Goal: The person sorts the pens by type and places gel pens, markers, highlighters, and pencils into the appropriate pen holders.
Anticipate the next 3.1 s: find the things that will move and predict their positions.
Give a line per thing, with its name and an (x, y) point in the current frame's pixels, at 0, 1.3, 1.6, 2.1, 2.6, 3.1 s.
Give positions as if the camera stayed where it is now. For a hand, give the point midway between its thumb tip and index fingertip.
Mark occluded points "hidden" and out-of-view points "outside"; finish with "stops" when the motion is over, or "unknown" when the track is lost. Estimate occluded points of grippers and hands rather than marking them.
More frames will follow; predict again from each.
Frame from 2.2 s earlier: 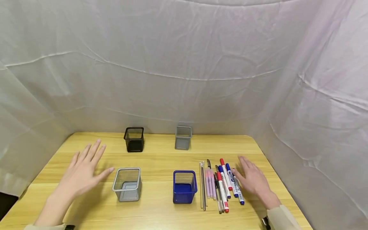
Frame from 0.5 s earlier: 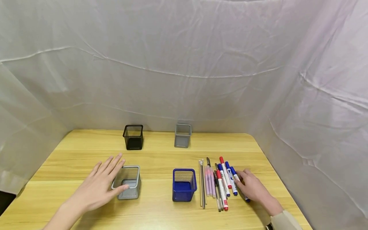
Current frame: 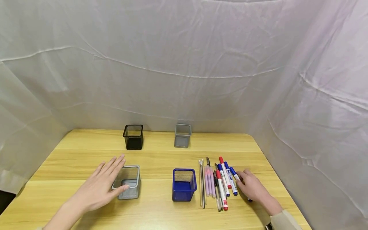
white marker with blue cap: (240, 183) (229, 165) (222, 161) (210, 155) (195, 155) (178, 157)
right hand: (237, 176) (227, 160) (221, 156) (210, 151) (195, 150) (178, 153)

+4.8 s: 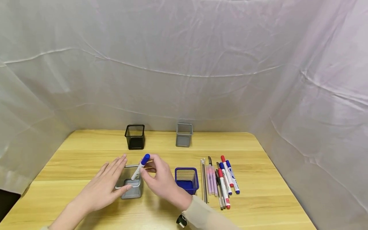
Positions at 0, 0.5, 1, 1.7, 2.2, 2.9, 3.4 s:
white marker with blue cap: (139, 168) (137, 172) (136, 175) stops
right hand: (142, 165) (139, 167) (139, 168) (139, 164) (143, 160) (163, 155) (186, 151)

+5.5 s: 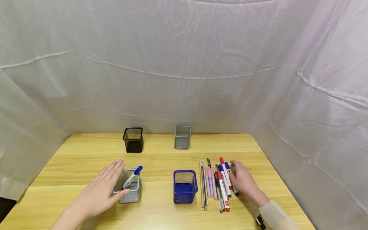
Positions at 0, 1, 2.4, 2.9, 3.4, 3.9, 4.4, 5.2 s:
white marker with blue cap: (231, 176) (236, 177) (222, 161) (216, 157) (209, 154) (196, 154) (181, 156) (161, 163)
right hand: (231, 166) (231, 169) (221, 154) (216, 150) (210, 148) (198, 148) (183, 149) (164, 154)

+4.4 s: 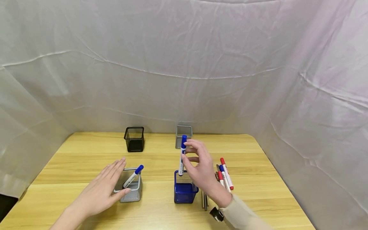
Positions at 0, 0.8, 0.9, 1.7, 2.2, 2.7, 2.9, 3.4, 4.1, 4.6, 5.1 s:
white marker with blue cap: (182, 156) (162, 163) (159, 164) (143, 171) (140, 176) (135, 181) stops
right hand: (184, 149) (165, 153) (163, 154) (149, 162) (146, 169) (140, 174) (139, 174) (139, 173) (148, 168) (167, 159) (186, 153)

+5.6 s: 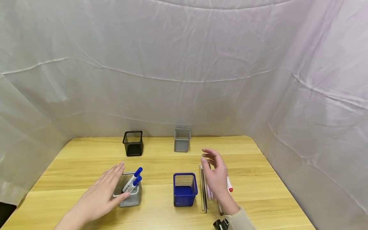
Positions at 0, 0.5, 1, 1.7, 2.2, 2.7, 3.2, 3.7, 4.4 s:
white marker with red cap: (229, 183) (229, 183) (229, 183) (229, 183) (227, 174) (228, 173) (227, 169) (222, 163) (211, 157)
right hand: (204, 154) (221, 157) (230, 158) (227, 163) (225, 164) (224, 163) (226, 158) (222, 151) (215, 145)

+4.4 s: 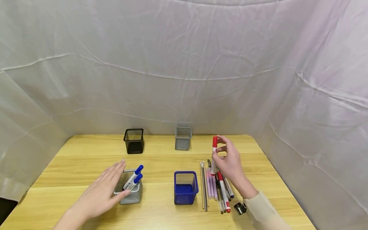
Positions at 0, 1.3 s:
white marker with red cap: (214, 157) (180, 160)
right hand: (216, 144) (184, 150)

